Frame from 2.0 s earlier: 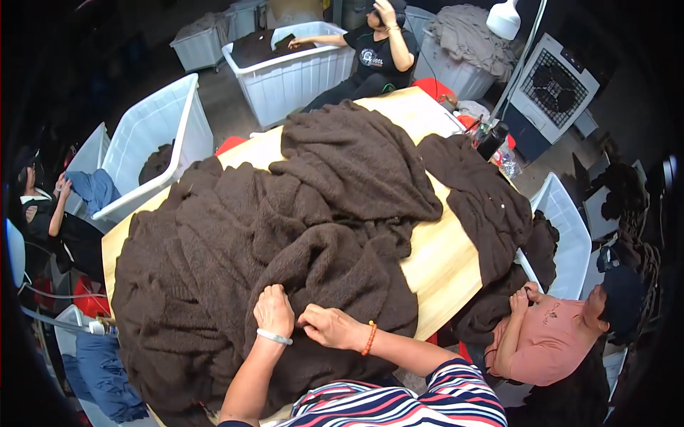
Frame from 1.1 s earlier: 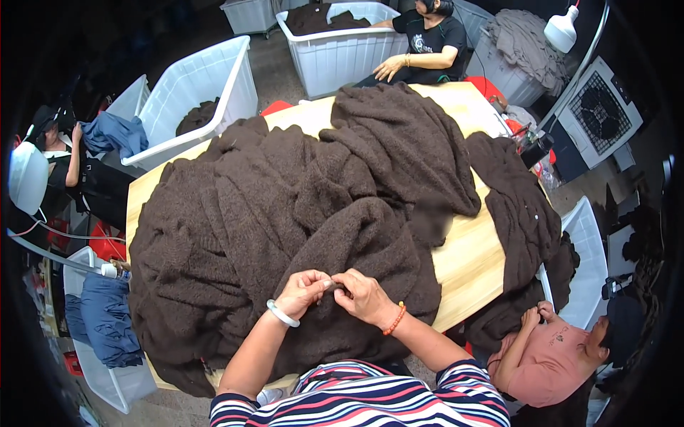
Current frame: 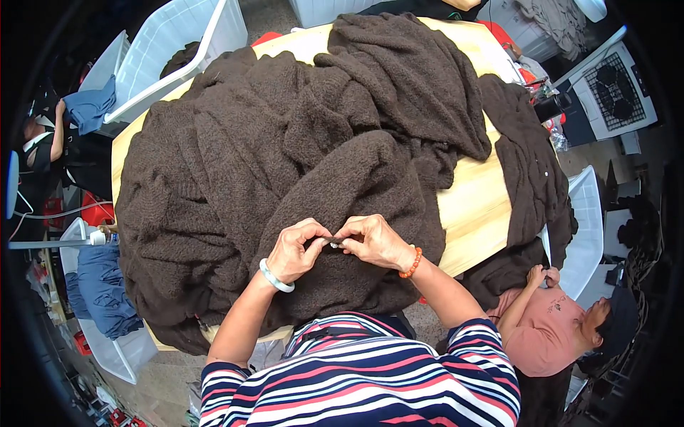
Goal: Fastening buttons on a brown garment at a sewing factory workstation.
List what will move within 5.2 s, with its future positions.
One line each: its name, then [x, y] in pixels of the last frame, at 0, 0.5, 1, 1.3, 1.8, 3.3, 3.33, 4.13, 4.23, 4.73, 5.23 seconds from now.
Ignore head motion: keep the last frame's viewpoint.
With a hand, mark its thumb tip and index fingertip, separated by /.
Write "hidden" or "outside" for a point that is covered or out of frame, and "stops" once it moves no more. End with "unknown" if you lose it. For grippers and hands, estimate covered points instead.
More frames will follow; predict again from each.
brown knit cardigan: [358, 213] [356, 216] [356, 221] [332, 247] [209, 353] [372, 131] [378, 130] [408, 92] stops
brown knit cardigan: hidden hidden hidden hidden hidden [250, 239] [251, 238] [337, 231] [340, 227] [321, 238] [294, 243]
left hand: [323, 240]/[325, 236] [326, 247]/[325, 243] [301, 248]/[294, 231] [339, 296]/[342, 269] [351, 243]/[362, 188] [164, 203]/[172, 194] [168, 205]/[174, 196] [302, 297]/[297, 270] [296, 294]/[294, 268] [234, 242]/[240, 236] [280, 277]/[258, 227]
right hand: [344, 242]/[338, 239] [341, 248]/[338, 248] [350, 231]/[351, 234] [363, 246]/[338, 208] [416, 198]/[411, 158] [441, 125]/[436, 115] [446, 130]/[441, 119] [431, 206]/[426, 176] [417, 209]/[407, 177] [430, 223]/[431, 216] [313, 288]/[305, 282]

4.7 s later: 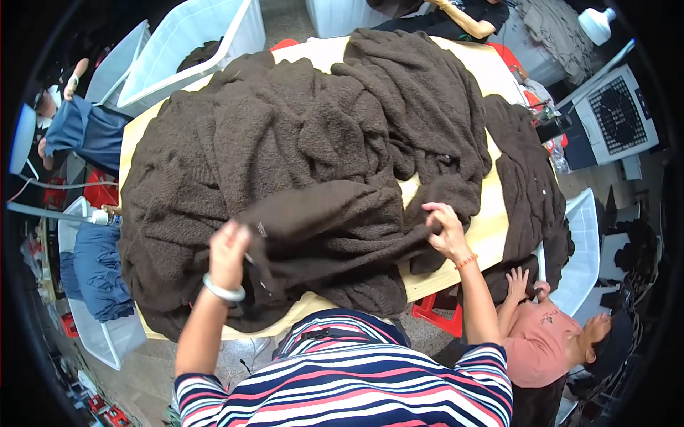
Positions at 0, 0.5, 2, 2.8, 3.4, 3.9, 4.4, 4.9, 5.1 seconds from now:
brown knit cardigan: [326, 235] [304, 230] [266, 250] [328, 230] [326, 228] [328, 225] [332, 223] [325, 223] [326, 224]
left hand: [243, 229]/[249, 224] [288, 261]/[273, 209] [160, 282]/[154, 274] [280, 237]/[269, 231] [289, 254]/[289, 242] [282, 243]/[282, 240] [286, 251]/[283, 249] [267, 228]/[263, 221] [254, 195]/[252, 190]
right hand: [430, 231]/[432, 225] [317, 278]/[310, 269] [297, 207]/[285, 177] [404, 189]/[412, 171] [298, 255]/[297, 250] [301, 253]/[300, 243] [298, 249]/[299, 241] [304, 253]/[300, 246] [303, 262]/[299, 254]

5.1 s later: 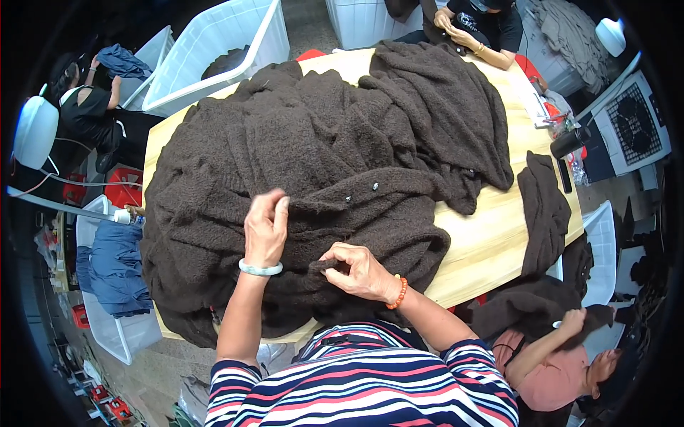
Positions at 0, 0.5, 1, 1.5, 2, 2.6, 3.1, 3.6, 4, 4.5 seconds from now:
brown knit cardigan: [353, 235] [353, 240] [353, 239] [357, 237] [345, 246] stops
left hand: [283, 204]/[281, 199] [297, 238]/[297, 229] [292, 239]/[292, 233] [304, 246]/[305, 247] [312, 247]/[315, 247] [309, 257]/[313, 245] [313, 253]/[314, 251] [310, 254]/[311, 249] [309, 253]/[309, 253] [309, 251]/[303, 248]
right hand: [329, 271]/[325, 263] [326, 266]/[323, 256] [322, 270]/[318, 260] [320, 261]/[317, 245] [325, 262]/[319, 244] [326, 260]/[324, 245] [325, 263]/[322, 251] [329, 259]/[324, 248] [328, 261]/[321, 254] [319, 259]/[323, 259]

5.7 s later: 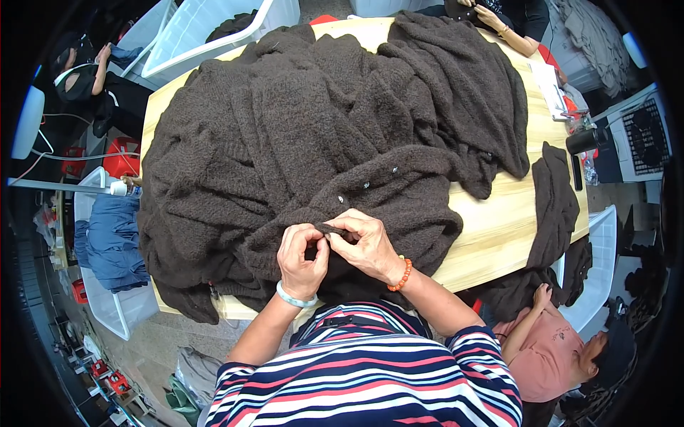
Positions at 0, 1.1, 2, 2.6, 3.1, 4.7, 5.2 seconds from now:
brown knit cardigan: [361, 221] [361, 221] [361, 218] [366, 217] [366, 218] [376, 221] [385, 220]
left hand: [321, 237]/[318, 233] [321, 239]/[317, 237] [302, 239]/[303, 231] [345, 251]/[344, 221] [334, 246]/[330, 239] [335, 222]/[338, 217] [338, 222]/[336, 223]
right hand: [332, 236]/[327, 226] [333, 233]/[328, 229] [330, 234]/[336, 227] [350, 242]/[344, 227] [347, 230]/[342, 221] [342, 246]/[345, 237] [348, 235]/[350, 222]

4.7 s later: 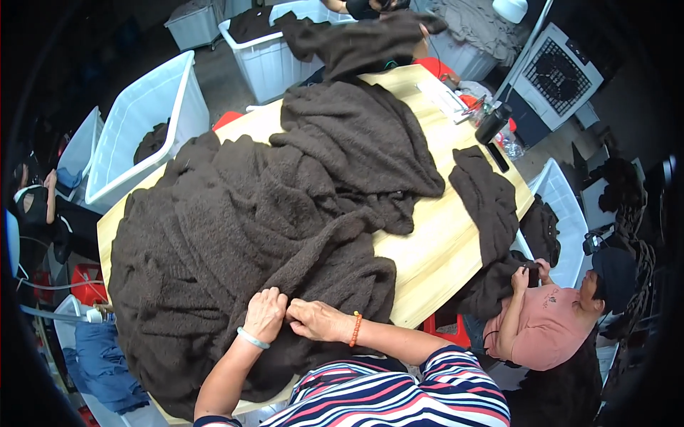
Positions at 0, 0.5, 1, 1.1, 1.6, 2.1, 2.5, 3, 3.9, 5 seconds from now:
left hand: [283, 306]/[283, 301] [282, 306]/[281, 307] [287, 321]/[284, 313] [284, 317]/[284, 313] [285, 314]/[283, 312] [287, 318]/[287, 317] [312, 321]/[309, 293] [293, 321]/[301, 309] [300, 292]/[299, 294] [300, 306]/[299, 303]
right hand: [293, 324]/[293, 317] [292, 314]/[289, 303] [295, 318]/[293, 309] [296, 319]/[294, 310] [303, 313]/[297, 308] [295, 315]/[297, 316] [313, 315]/[311, 309] [318, 321]/[313, 316] [310, 308]/[308, 302] [314, 311]/[310, 303]

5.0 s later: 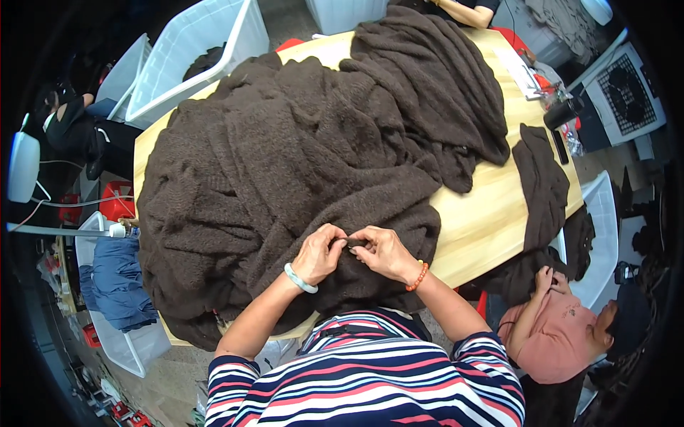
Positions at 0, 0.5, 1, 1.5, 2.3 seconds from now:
left hand: [343, 242]/[341, 239] [344, 246]/[343, 243] [347, 249]/[347, 247] [346, 250]/[344, 246] [370, 262]/[378, 228]
right hand: [356, 250]/[353, 241] [360, 250]/[354, 248] [363, 256]/[358, 252] [359, 254]/[355, 254] [373, 253]/[371, 241]

